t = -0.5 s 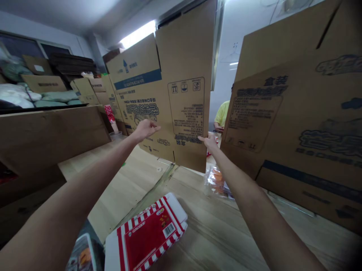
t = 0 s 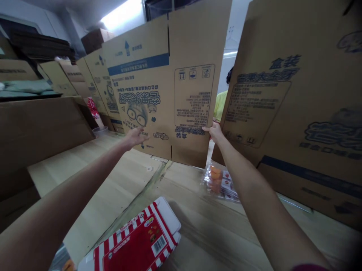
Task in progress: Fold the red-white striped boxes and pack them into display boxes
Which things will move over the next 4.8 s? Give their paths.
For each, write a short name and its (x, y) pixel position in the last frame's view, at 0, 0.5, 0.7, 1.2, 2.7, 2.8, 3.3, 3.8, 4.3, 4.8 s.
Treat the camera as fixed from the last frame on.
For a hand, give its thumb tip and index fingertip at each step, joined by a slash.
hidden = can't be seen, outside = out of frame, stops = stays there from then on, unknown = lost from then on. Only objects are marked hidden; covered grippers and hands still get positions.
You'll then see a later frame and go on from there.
flattened brown cardboard carton: (161, 87) (164, 88) (163, 87) (172, 92) (187, 92) (187, 92) (184, 86) (185, 90) stops
left hand: (150, 136)/(145, 133) (188, 168)/(182, 157) (192, 163)/(184, 152) (186, 167)/(181, 159) (183, 168)/(178, 162) (182, 169)/(177, 163) (185, 172)/(179, 164) stops
right hand: (201, 128)/(203, 123) (202, 128)/(204, 124) (202, 127)/(204, 122) (205, 128)/(207, 123) (222, 133)/(223, 127) (222, 133)/(224, 128) (222, 133)/(224, 128) (222, 134)/(224, 129) (222, 133)/(225, 128) (223, 134)/(227, 130)

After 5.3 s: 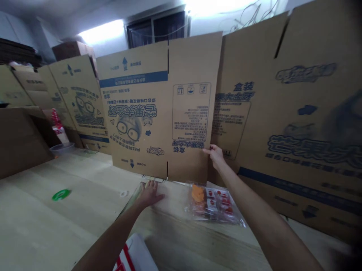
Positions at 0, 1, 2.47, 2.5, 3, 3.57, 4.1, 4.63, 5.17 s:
flattened brown cardboard carton: (159, 109) (146, 148) stops
left hand: (164, 194)/(158, 183) outside unknown
right hand: (203, 149)/(206, 146) outside unknown

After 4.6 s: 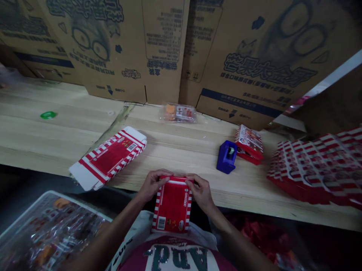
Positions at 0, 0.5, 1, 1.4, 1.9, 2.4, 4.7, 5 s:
red-white striped box: (173, 204) (175, 204) (173, 206) (174, 203) (175, 210) (176, 212) (263, 140) (264, 141)
left hand: (170, 178)/(173, 176) (171, 176)/(167, 181) (171, 178)/(171, 179) (173, 177)/(172, 180) (176, 177)/(175, 179) (177, 180)/(177, 181) (132, 162)/(119, 141) (123, 161)/(113, 140)
right hand: (187, 181)/(185, 179) (234, 163)/(234, 165) (231, 169)/(228, 171) (228, 173)/(227, 177) (179, 181)/(183, 180) (179, 181)/(183, 179) (248, 146)/(252, 146) (214, 151)/(215, 147)

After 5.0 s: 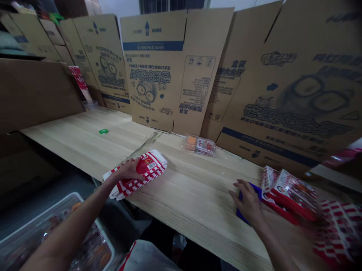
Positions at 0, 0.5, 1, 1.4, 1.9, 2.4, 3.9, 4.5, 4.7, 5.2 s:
red-white striped box: (137, 172) (175, 179) (192, 214) (190, 223) (187, 230) (187, 230) (192, 239) (194, 240) (196, 243) (197, 244)
left hand: (143, 179)/(140, 158) (173, 195)/(165, 163) (183, 197)/(184, 202) (181, 214)/(183, 209) (183, 201)/(183, 192) (183, 197)/(183, 191) (186, 202)/(188, 203) (187, 203)/(190, 203) (190, 206)/(193, 207) (193, 208)/(195, 211)
right hand: (231, 190)/(233, 185) (176, 195)/(177, 179) (204, 210)/(200, 206) (206, 205)/(206, 206) (206, 207)/(205, 203) (205, 204)/(202, 203) (207, 212)/(205, 212) (200, 208)/(201, 212) (203, 210)/(205, 215) (205, 212)/(201, 215)

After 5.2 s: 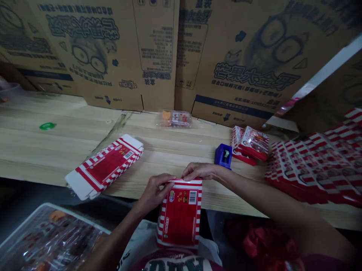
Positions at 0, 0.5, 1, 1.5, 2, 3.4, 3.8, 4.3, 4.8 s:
red-white striped box: (180, 213) (178, 213) (177, 212) (176, 211) (177, 210) (156, 209) (160, 200) (164, 184) (160, 183)
left hand: (174, 182)/(178, 183) (176, 176)/(176, 180) (174, 176)/(173, 183) (172, 181)/(174, 180) (173, 180)/(173, 178) (179, 179)/(178, 180) (171, 170)/(171, 171) (144, 190)/(148, 178) (160, 189)/(170, 179)
right hand: (185, 182)/(183, 184) (184, 179)/(182, 179) (188, 177)/(189, 181) (190, 186)/(188, 180) (228, 162)/(226, 166) (179, 186)/(184, 184) (183, 177)/(184, 178) (171, 120)/(172, 119) (169, 119)/(172, 118)

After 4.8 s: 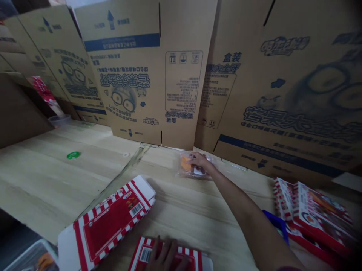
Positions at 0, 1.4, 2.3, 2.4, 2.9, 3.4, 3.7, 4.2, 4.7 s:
red-white striped box: (169, 257) outside outside outside outside outside outside stops
clear snack packet: (194, 165) outside outside (204, 270) (212, 266) (210, 263) (217, 268) outside hidden
clear snack packet: (193, 170) (205, 195) stops
left hand: (167, 270)/(184, 256) outside/(160, 245) outside/(165, 245) outside/(164, 243) outside/(167, 250) outside/(167, 248) outside/(169, 248) outside/(169, 249) outside/(168, 246)
right hand: (188, 160)/(191, 158) (192, 247)/(180, 236) (224, 241)/(221, 227) (221, 244)/(218, 229) (230, 235)/(225, 235) (227, 231)/(222, 228) (192, 235)/(186, 232) (207, 230)/(204, 222) outside/(194, 260)

